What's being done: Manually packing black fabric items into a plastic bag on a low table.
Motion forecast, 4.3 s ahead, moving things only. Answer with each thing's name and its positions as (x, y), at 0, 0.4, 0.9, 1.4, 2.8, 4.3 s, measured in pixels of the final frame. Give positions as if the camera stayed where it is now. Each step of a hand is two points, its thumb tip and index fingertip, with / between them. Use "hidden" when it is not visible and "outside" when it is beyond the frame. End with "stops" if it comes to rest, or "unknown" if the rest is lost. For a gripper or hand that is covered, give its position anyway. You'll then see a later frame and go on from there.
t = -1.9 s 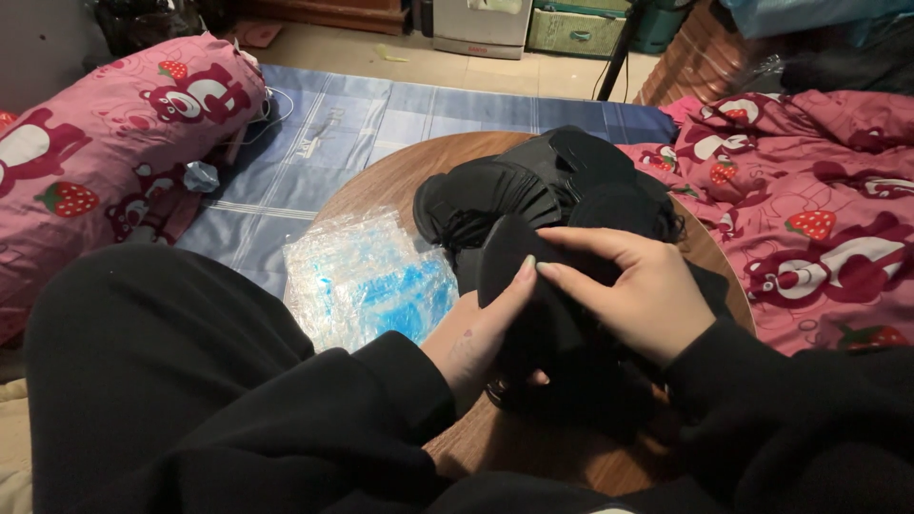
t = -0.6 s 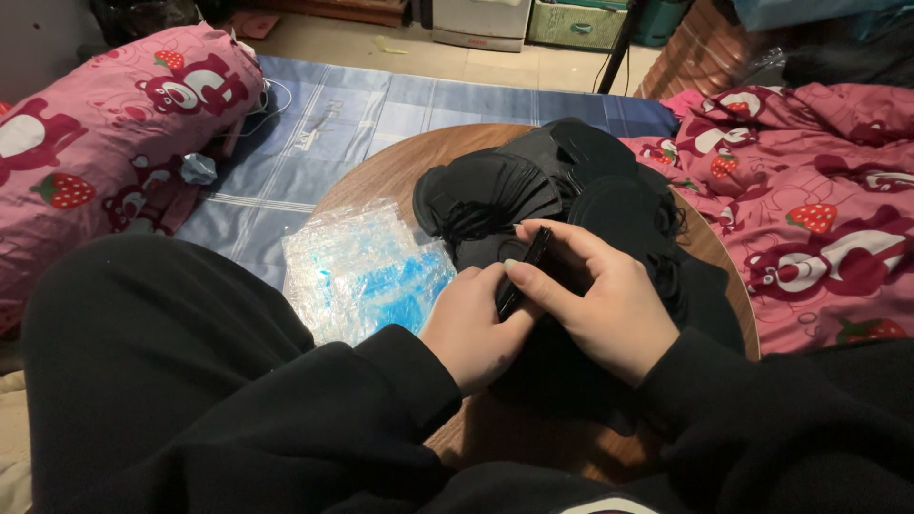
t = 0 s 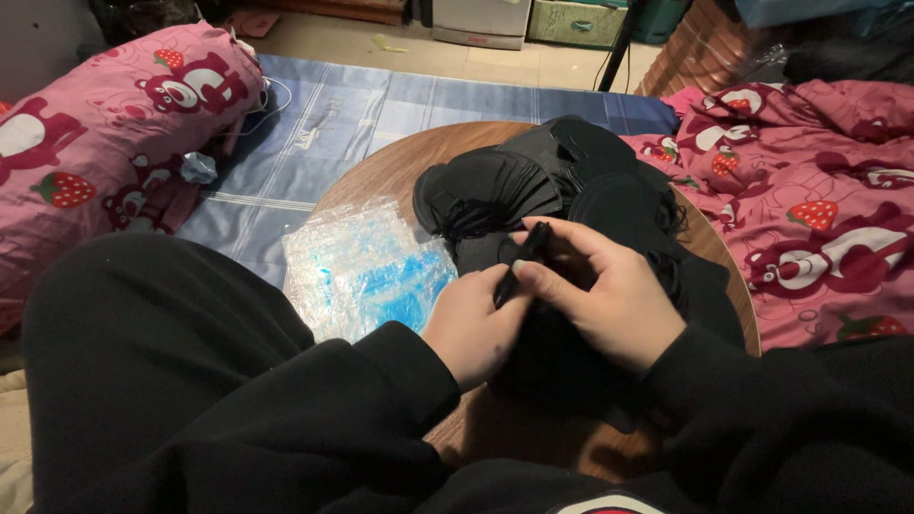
stack of black fabric masks: (528, 278) (542, 291) (547, 292) (540, 288) (538, 296) (534, 287)
black fabric mask: (617, 211) (617, 215) (622, 216) (696, 170) (543, 286) hidden
black fabric mask: hidden hidden hidden hidden (615, 197) (615, 219)
left hand: (534, 279)/(524, 302) (545, 258)/(544, 326) (541, 262)/(543, 319) (522, 243)/(561, 303) (572, 271)/(566, 319) (518, 246)/(551, 296)
right hand: (513, 266)/(524, 224) (613, 221)/(660, 193) (610, 239)/(667, 193) (733, 163)/(733, 180) (556, 249)/(547, 221) (613, 201)/(652, 179)

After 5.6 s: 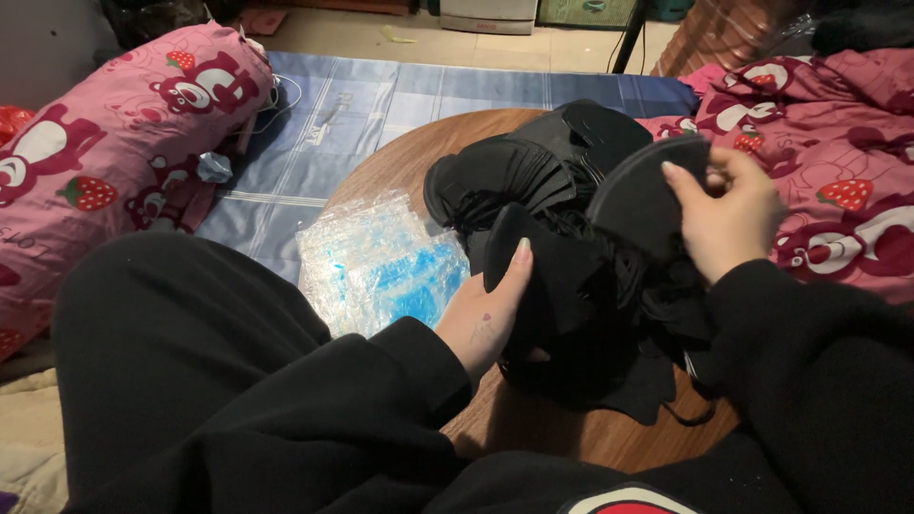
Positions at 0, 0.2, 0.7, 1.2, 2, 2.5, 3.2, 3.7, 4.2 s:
black fabric mask: (646, 194) (656, 192) (657, 200) (689, 157) (537, 271) (542, 277) hidden hidden hidden
left hand: (528, 240)/(561, 289) (530, 239)/(562, 292) (529, 240)/(561, 283) (512, 227)/(558, 261) (549, 244)/(579, 270) (554, 255)/(572, 296) (560, 275)/(554, 317) (532, 238)/(555, 290) (530, 232)/(568, 282)
right hand: (670, 169)/(694, 156) (687, 167)/(720, 125) (700, 169)/(717, 169) (756, 120)/(760, 125) (561, 230)/(554, 209) (561, 231)/(549, 214) (522, 275)/(501, 238) (562, 263)/(556, 182) (655, 188)/(683, 172)

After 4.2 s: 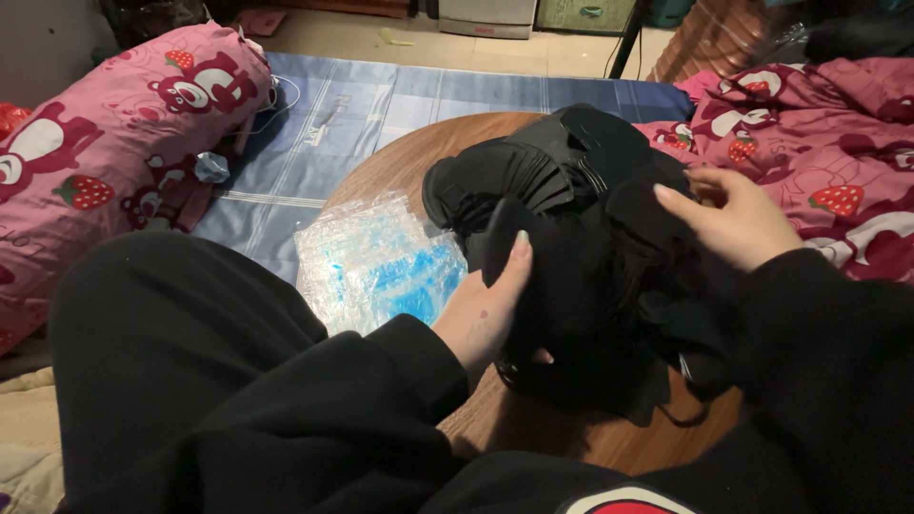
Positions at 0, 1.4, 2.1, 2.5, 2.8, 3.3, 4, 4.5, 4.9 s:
stack of black fabric masks: (543, 274) (541, 280) (527, 286) (533, 279) (533, 280) (539, 274) stops
black fabric mask: (650, 208) (663, 160) (543, 269) (536, 275) (535, 277) hidden hidden hidden hidden
left hand: (530, 231)/(567, 282) (523, 232)/(561, 279) (548, 215)/(542, 262) (566, 242)/(553, 273) (567, 253)/(552, 279) (581, 269)/(568, 307) (541, 294)/(541, 309) (539, 300)/(540, 298) (540, 305)/(541, 303)
right hand: (653, 190)/(680, 175) (710, 142)/(725, 121) (560, 232)/(558, 202) (556, 241)/(546, 215) (555, 242)/(545, 215) (544, 241)/(548, 199) (518, 245)/(537, 211) (514, 253)/(518, 217) (520, 256)/(520, 217)

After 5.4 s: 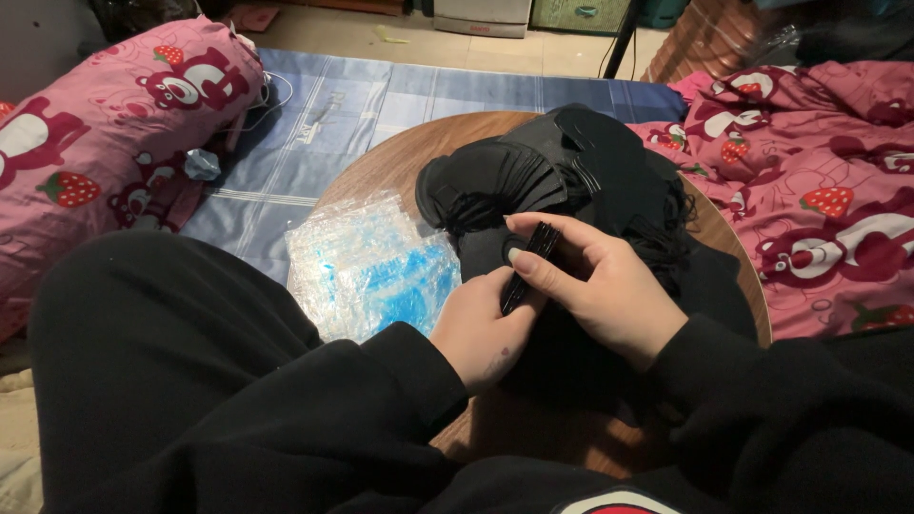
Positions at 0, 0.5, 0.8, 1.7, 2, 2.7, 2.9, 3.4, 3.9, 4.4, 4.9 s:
stack of black fabric masks: (531, 274) (531, 273) (531, 274) (543, 283) (543, 280) (544, 280) (547, 289) (533, 300) (526, 289) (532, 286) (531, 282)
black fabric mask: hidden hidden hidden (627, 188) (627, 193) (632, 199) (688, 122) (551, 243) (545, 275) (538, 280) hidden
left hand: (536, 299)/(533, 303) (537, 295)/(532, 305) (537, 295)/(533, 305) (571, 270)/(560, 322) (561, 271)/(551, 316) (562, 269)/(557, 319) (543, 250)/(573, 303) (494, 219)/(572, 245) (483, 217)/(574, 261) (547, 253)/(571, 280) (565, 295)/(564, 316)
right hand: (514, 260)/(512, 218) (513, 257)/(512, 215) (514, 258)/(513, 216) (595, 205)/(646, 176) (606, 209)/(624, 190) (651, 182)/(654, 185) (725, 122)/(717, 116) (604, 192)/(590, 194) (573, 239)/(554, 221) (572, 243)/(554, 228) (518, 265)/(502, 214)

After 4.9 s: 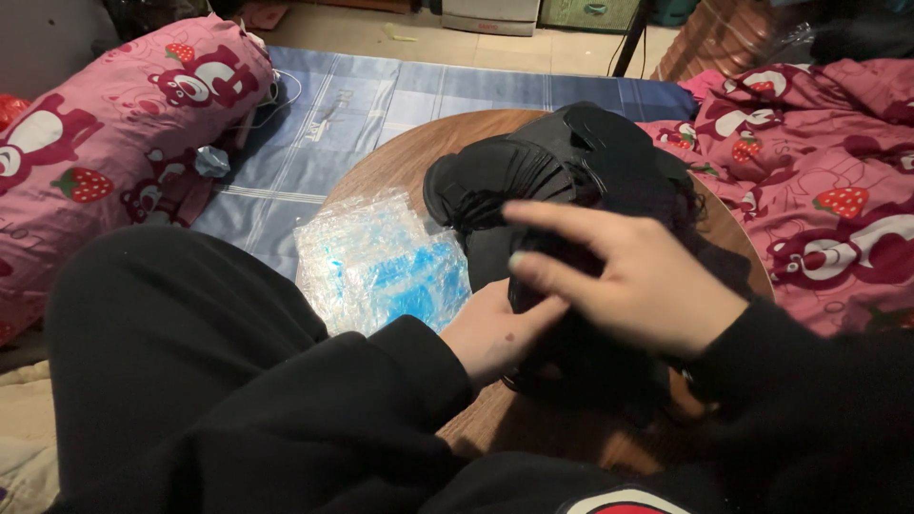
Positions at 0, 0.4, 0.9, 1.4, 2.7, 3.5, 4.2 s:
stack of black fabric masks: (540, 278) (542, 280) (541, 263) (602, 235) (592, 254) (577, 275) (549, 314)
clear plastic bag with blue print: (380, 263) (380, 263) (380, 263) (380, 263) (397, 282) (388, 52) (540, 233)
left hand: (574, 292)/(573, 314) (564, 264)/(567, 320) (536, 235)/(546, 293) (427, 207)/(413, 254) (346, 238)/(330, 251) (350, 98)/(379, 95) (519, 251)/(538, 249)
right hand: (528, 261)/(511, 210) (519, 285)/(513, 188) (615, 284)/(583, 243) (609, 199)/(596, 198) (592, 218)/(581, 213) (583, 251)/(558, 231) (559, 297)/(528, 271)

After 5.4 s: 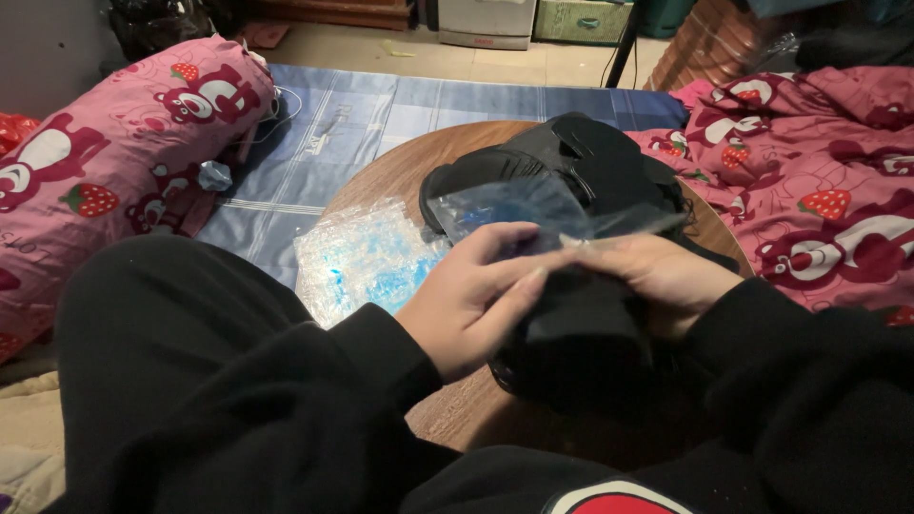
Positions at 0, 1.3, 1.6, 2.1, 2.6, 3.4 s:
stack of black fabric masks: (571, 311) (578, 280) (572, 306) (569, 299) (541, 287) (495, 226)
clear plastic bag with blue print: (543, 226) (552, 192) (557, 219) (578, 242) (569, 288) (500, 225)
left hand: (536, 277)/(571, 249) (525, 264)/(549, 223) (579, 312)/(611, 268) (570, 290)/(575, 236) (511, 253)/(500, 271) (506, 220)/(499, 213)
right hand: (567, 254)/(553, 269) (579, 217)/(561, 208) (582, 216)/(567, 206) (572, 232)/(576, 213) (514, 281)/(538, 260) (552, 218)/(561, 202)

